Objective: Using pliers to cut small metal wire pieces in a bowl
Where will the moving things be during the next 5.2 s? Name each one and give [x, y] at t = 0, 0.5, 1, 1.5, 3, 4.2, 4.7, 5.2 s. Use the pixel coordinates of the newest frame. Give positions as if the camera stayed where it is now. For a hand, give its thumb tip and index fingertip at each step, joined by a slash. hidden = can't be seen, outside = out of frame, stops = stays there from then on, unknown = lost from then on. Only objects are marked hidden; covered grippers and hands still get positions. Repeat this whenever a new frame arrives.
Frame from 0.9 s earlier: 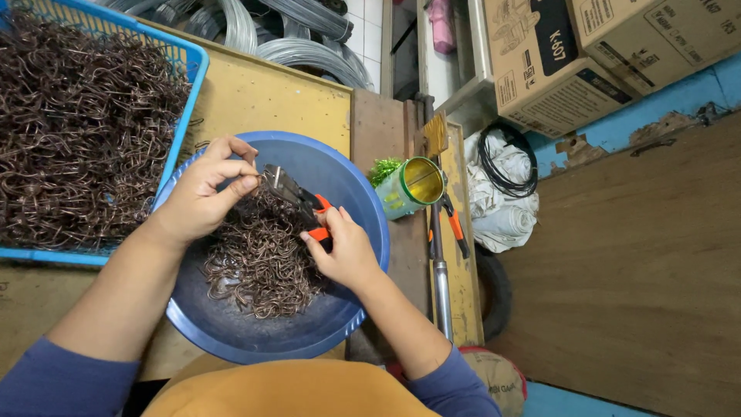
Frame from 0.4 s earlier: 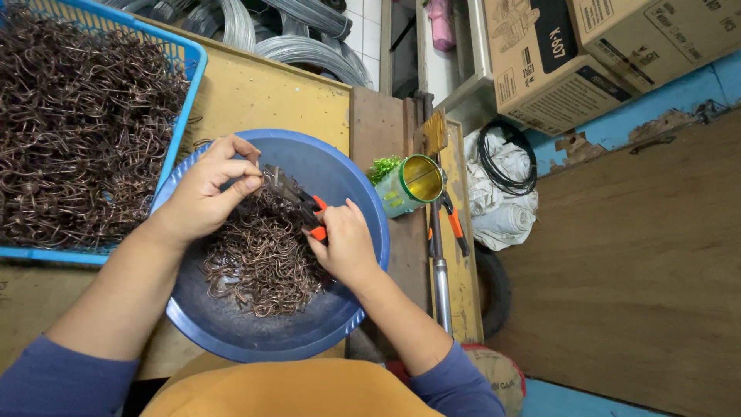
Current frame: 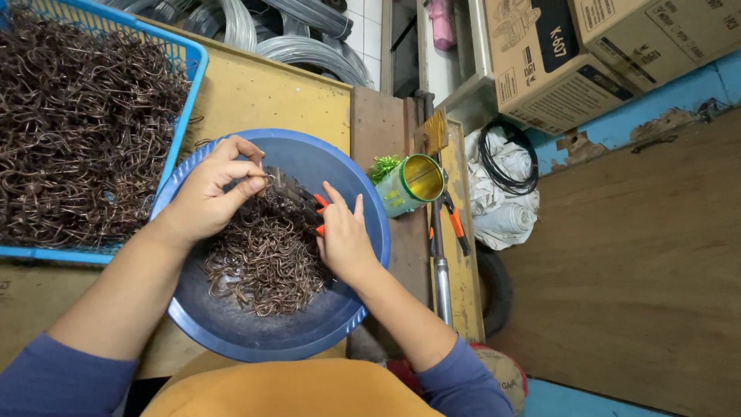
orange-handled cutting pliers: [307, 205] [306, 206] [308, 208] [308, 211] [299, 214] [328, 220] stops
left hand: [265, 178]/[265, 192] [265, 180]/[266, 192] [270, 182]/[269, 194] [272, 185]/[271, 195] [265, 178]/[260, 188] [133, 153]/[70, 122] [74, 156]/[76, 120] [22, 145]/[33, 93]
right hand: [321, 236]/[324, 223] [321, 235]/[321, 220] [320, 241]/[315, 197] [313, 240]/[314, 209] [307, 241]/[314, 233] [322, 231]/[325, 193] [316, 223]/[325, 196] [317, 221]/[323, 196]

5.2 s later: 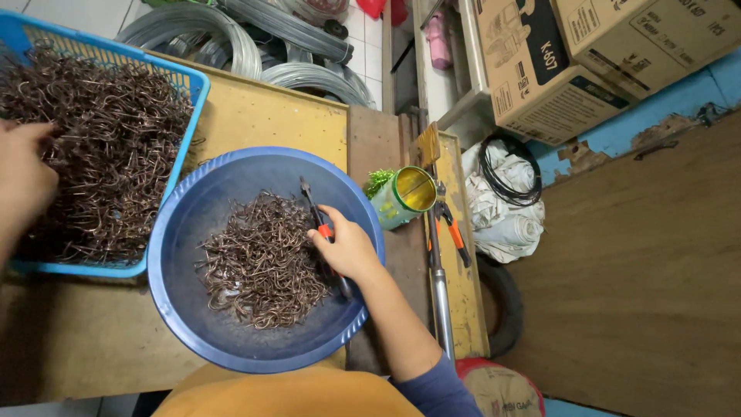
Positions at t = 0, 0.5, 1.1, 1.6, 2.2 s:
small bent copper-colored wire piece: hidden [190, 165] [276, 171] [273, 178] [276, 183]
left hand: [41, 168]/[52, 121] [171, 162]/[188, 159] [282, 183]/[277, 171] [276, 181]/[267, 150] [274, 189]/[283, 172]

